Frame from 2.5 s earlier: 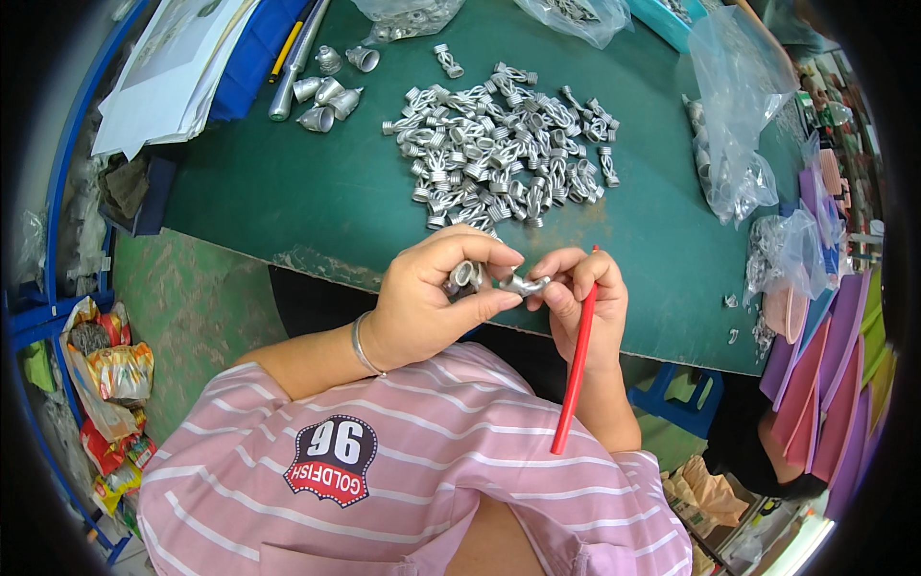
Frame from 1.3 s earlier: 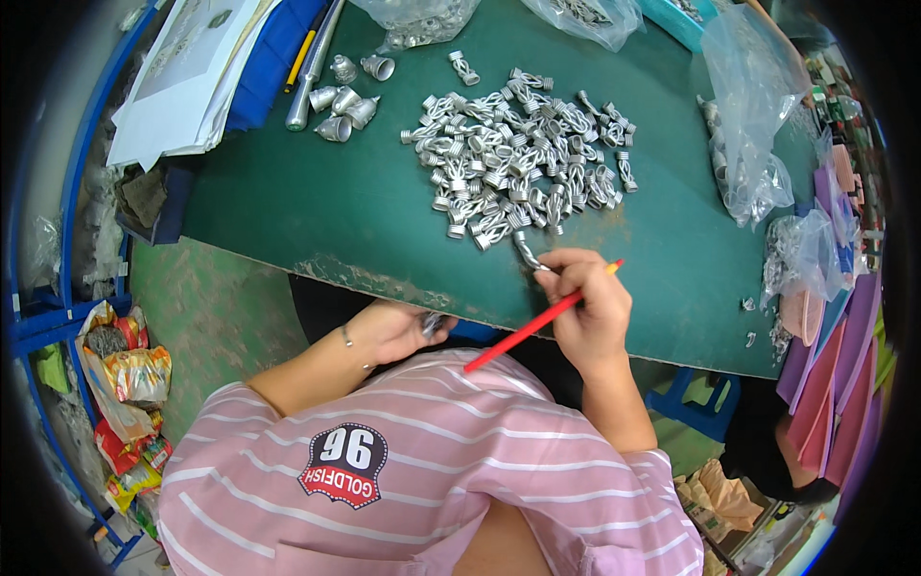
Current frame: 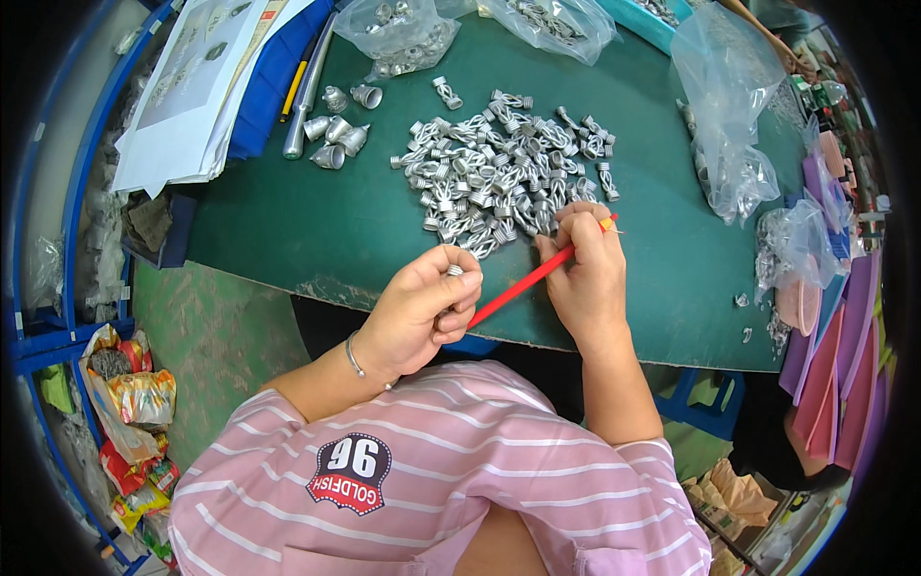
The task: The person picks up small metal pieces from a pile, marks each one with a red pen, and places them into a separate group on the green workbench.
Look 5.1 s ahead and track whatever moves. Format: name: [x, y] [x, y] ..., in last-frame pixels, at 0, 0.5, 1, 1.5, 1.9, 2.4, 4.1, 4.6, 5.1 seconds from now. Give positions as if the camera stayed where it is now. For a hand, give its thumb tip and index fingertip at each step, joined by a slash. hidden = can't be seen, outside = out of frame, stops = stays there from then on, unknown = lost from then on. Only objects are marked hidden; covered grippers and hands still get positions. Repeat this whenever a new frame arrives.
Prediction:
red pen: [535, 275] [563, 366] [540, 364] [549, 297] [557, 313] [548, 304] [548, 314] [588, 359] [549, 363]
twisted silver metal piece: [455, 271] [485, 285] [483, 281] [465, 256] [431, 364] hidden hidden hidden hidden
twisted silver metal piece: [548, 230] [525, 290] [534, 290] [505, 356] hidden hidden hidden hidden hidden
twisted silver metal piece: hidden [554, 234] [554, 234] [554, 234] [554, 234] [555, 247] [472, 273] [468, 273] [472, 285]
twisted silver metal piece: hidden [538, 219] [538, 219] [538, 219] [538, 219] [538, 219] [538, 219] [530, 281] [533, 285]
left hand: [468, 272]/[477, 273] [520, 300]/[518, 276] [512, 294]/[524, 271] [495, 256]/[500, 248] [441, 381]/[450, 377] [448, 340]/[450, 335] [492, 270]/[502, 270] [512, 286]/[509, 250] [506, 296]/[513, 267]
right hand: [543, 242]/[569, 237] [545, 297]/[576, 298] [537, 315]/[592, 321] [563, 237]/[585, 249] [573, 238]/[585, 246] [555, 266]/[579, 266] [556, 265]/[581, 278] [556, 283]/[584, 290] [545, 313]/[599, 311]

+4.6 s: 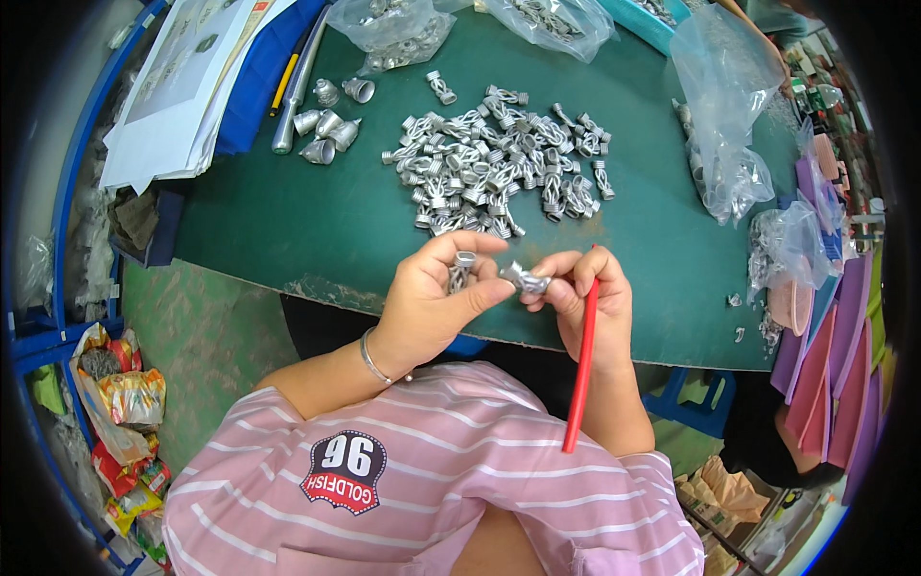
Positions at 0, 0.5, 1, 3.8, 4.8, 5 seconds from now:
red pen: [584, 360] [545, 363] [545, 358] [570, 284] [554, 358] [549, 368]
twisted silver metal piece: [462, 271] [466, 284] [462, 300] hidden hidden hidden
twisted silver metal piece: hidden hidden hidden [563, 243] [544, 291] [541, 297]
left hand: [507, 285]/[504, 248] [501, 295]/[508, 265] [505, 311]/[503, 286] outside/[394, 562] [519, 303]/[521, 276] [518, 301]/[528, 281]
right hand: [551, 282]/[581, 289] [541, 312]/[597, 311] [546, 297]/[589, 295] [574, 245]/[603, 248] [548, 314]/[599, 313] [543, 320]/[597, 327]

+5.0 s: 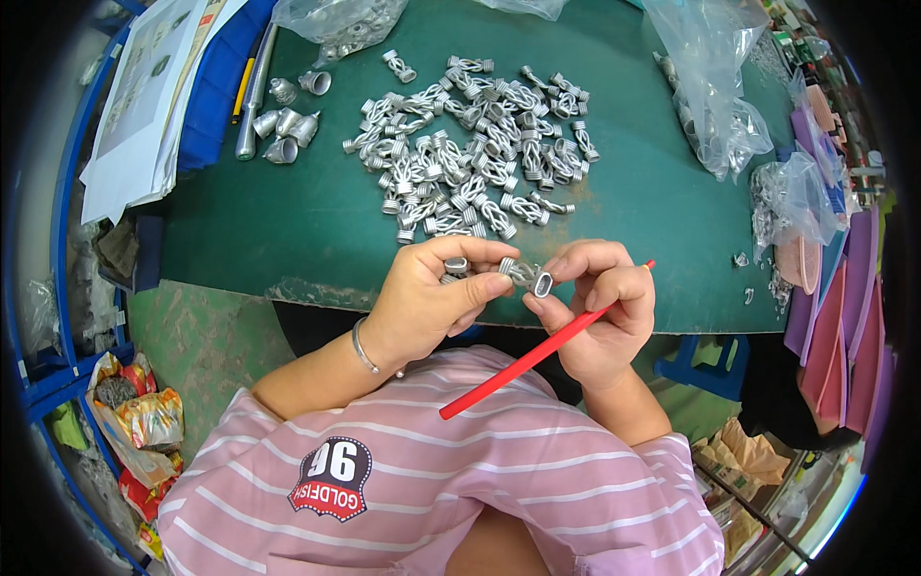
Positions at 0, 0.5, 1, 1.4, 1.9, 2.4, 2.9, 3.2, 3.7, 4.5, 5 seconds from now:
red pen: [540, 351] [557, 264] [629, 330] [589, 357] [555, 351] [549, 339] [829, 184] [811, 208] [547, 314] [523, 346] [514, 340]
twisted silver metal piece: [525, 275] [404, 366] hidden hidden hidden hidden hidden hidden hidden hidden hidden
twisted silver metal piece: [553, 204] [551, 205] [550, 256] [535, 288] [520, 281] [522, 273] hidden hidden hidden hidden hidden
twisted silver metal piece: [525, 209] [525, 209] [525, 209] [525, 209] [525, 209] [525, 209] [525, 209] [525, 209] [518, 239] [511, 279] [508, 269]
left hand: [501, 281]/[511, 258] [431, 351]/[450, 351] [456, 285]/[463, 273] [491, 338]/[491, 293] [502, 309]/[505, 272] [493, 294]/[495, 265] [476, 289]/[482, 267] [477, 288]/[483, 266] [483, 281]/[484, 234] [487, 280]/[501, 257] [486, 280]/[499, 257]
right hand: [529, 300]/[589, 302] [578, 217]/[600, 228] [584, 256]/[609, 262] [555, 292]/[594, 284] [538, 288]/[585, 272] [538, 282]/[585, 279] [843, 186]/[850, 208] [803, 190]/[811, 209] [532, 259]/[571, 262] [515, 299]/[579, 297] [515, 284]/[574, 285]

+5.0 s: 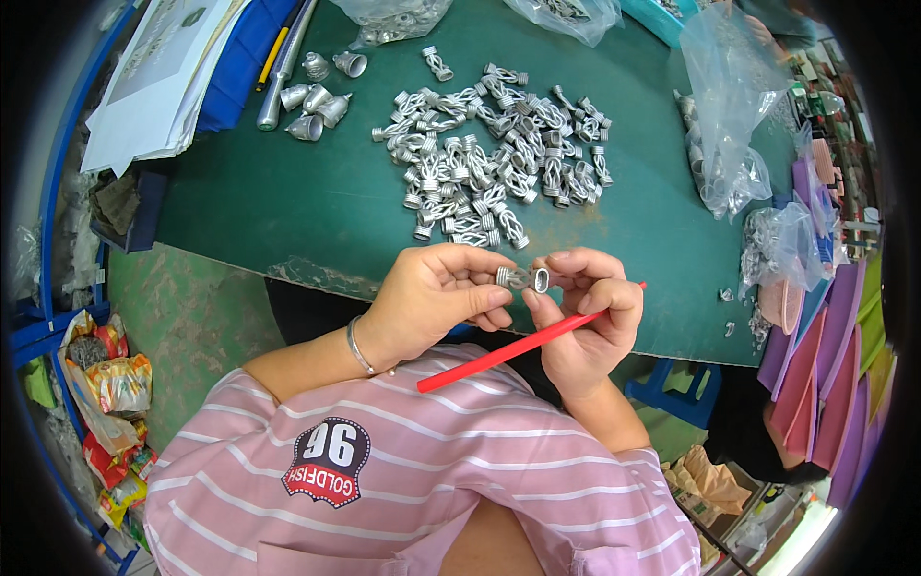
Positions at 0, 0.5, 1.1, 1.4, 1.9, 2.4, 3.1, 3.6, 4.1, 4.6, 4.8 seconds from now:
red pen: [521, 346] [518, 351] [773, 261] [805, 255] [539, 284] [558, 352] [542, 358] [546, 300] [544, 339] [554, 356] [539, 347]
twisted silver metal piece: hidden hidden hidden hidden [539, 222] [524, 259] [536, 271] [451, 223] [455, 256] [454, 278] [442, 244]
twisted silver metal piece: hidden hidden hidden hidden hidden [556, 239] [556, 239] [556, 239] [564, 263] [558, 266] [570, 244]
left hand: [497, 286]/[510, 265] [504, 300]/[514, 275] [463, 285]/[463, 257] [396, 239]/[392, 180] [476, 246]/[475, 206] [512, 273]/[518, 244] [505, 273]/[509, 251] [492, 229]/[470, 241] [506, 274]/[509, 258] [517, 296]/[521, 262] [506, 271]/[509, 239]
right hand: [527, 293]/[583, 301] [522, 292]/[561, 292] [794, 260]/[798, 284] [816, 266]/[819, 278] [550, 240]/[573, 242] [550, 276]/[582, 280] [540, 296]/[605, 296] [560, 258]/[588, 269] [542, 276]/[581, 291] [539, 284]/[582, 285] [545, 291]/[606, 292]

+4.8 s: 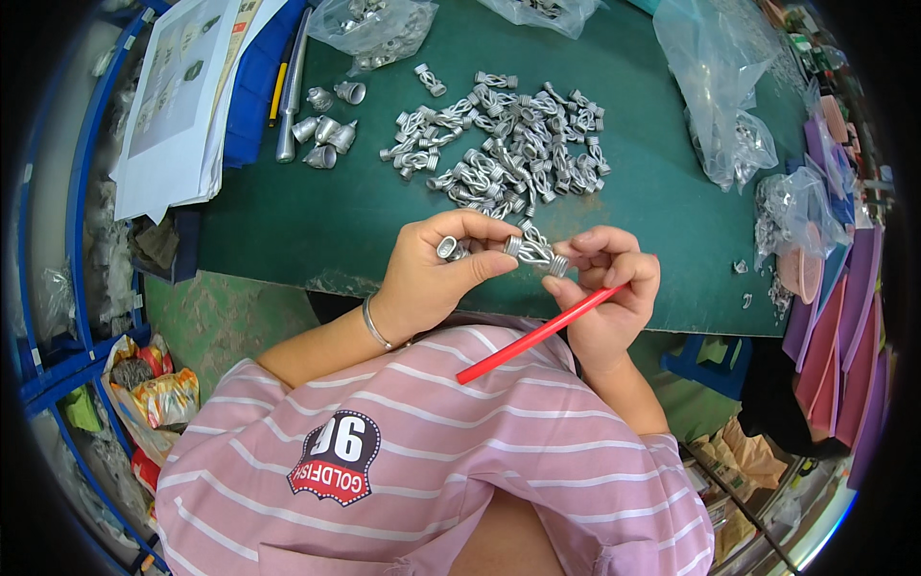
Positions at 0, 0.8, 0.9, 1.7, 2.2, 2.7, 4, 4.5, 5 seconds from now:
red pen: [543, 333] [543, 291] [564, 299] [583, 329] [545, 335] [538, 249] [638, 289] [552, 260] [604, 308]
twisted silver metal piece: [452, 249] hidden hidden hidden [482, 233] [434, 219] [429, 251] [366, 323] hidden
twisted silver metal piece: [535, 255] hidden hidden hidden [480, 278] [454, 254] [451, 254] [373, 325] hidden
twisted silver metal piece: [532, 233] [534, 230] [541, 236] [563, 265] [525, 267] hidden hidden hidden hidden
twisted silver metal piece: hidden hidden hidden hidden [542, 184] [544, 193] [483, 261] [386, 316] hidden
twisted silver metal piece: hidden hidden hidden hidden hidden hidden [543, 181] [559, 196] [547, 242]
left hand: [510, 268]/[510, 238] [593, 492]/[603, 481] [624, 519]/[628, 503] [512, 427]/[524, 404] [512, 226]/[532, 246] [487, 212]/[496, 210] [471, 237]/[493, 217] [385, 297]/[399, 295] [487, 235]/[495, 231]
right hand: [546, 283]/[601, 279] [548, 250]/[574, 258] [563, 239]/[587, 250] [564, 281]/[615, 271] [536, 287]/[590, 296] [555, 212]/[577, 218] [602, 197]/[596, 203] [570, 211]/[590, 213] [565, 247]/[586, 231]

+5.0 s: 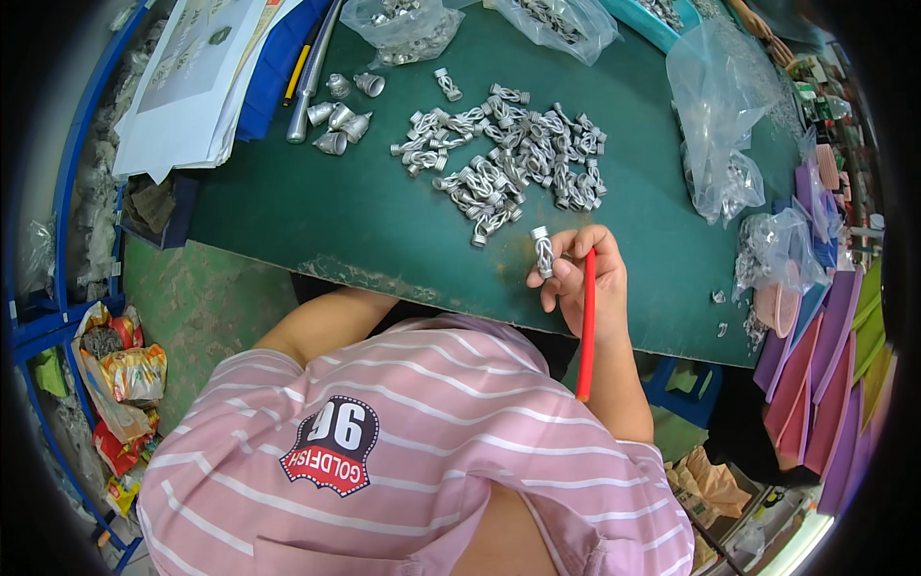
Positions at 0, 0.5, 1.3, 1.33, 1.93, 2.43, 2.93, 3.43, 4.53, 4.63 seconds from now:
red pen: [589, 320] [548, 327] [521, 325] [515, 305] [499, 275] [563, 340] [569, 290] [564, 298] [536, 268] [540, 276]
twisted silver metal piece: [543, 252] [525, 262] [460, 252] [450, 244] [443, 220] [454, 236] [458, 249] [469, 243] [452, 223] [454, 222]
twisted silver metal piece: hidden hidden hidden hidden [504, 228] [507, 240] [513, 253] [525, 254] [482, 256] [481, 257]
left hand: [478, 242]/[486, 240] [383, 323]/[392, 314] [465, 209]/[488, 230] [461, 206]/[477, 224] [471, 225]/[462, 219] [492, 255]/[492, 226] [494, 270]/[498, 242] [498, 259]/[505, 237] [490, 226]/[489, 214] [489, 226]/[490, 219]
right hand: [557, 259]/[579, 246] [533, 278]/[571, 263] [504, 259]/[545, 256] [503, 244]/[539, 241] [506, 238]/[535, 234] [538, 277]/[571, 258] [543, 245]/[553, 240] [525, 272]/[585, 264] [512, 243]/[543, 239] [516, 244]/[543, 241]

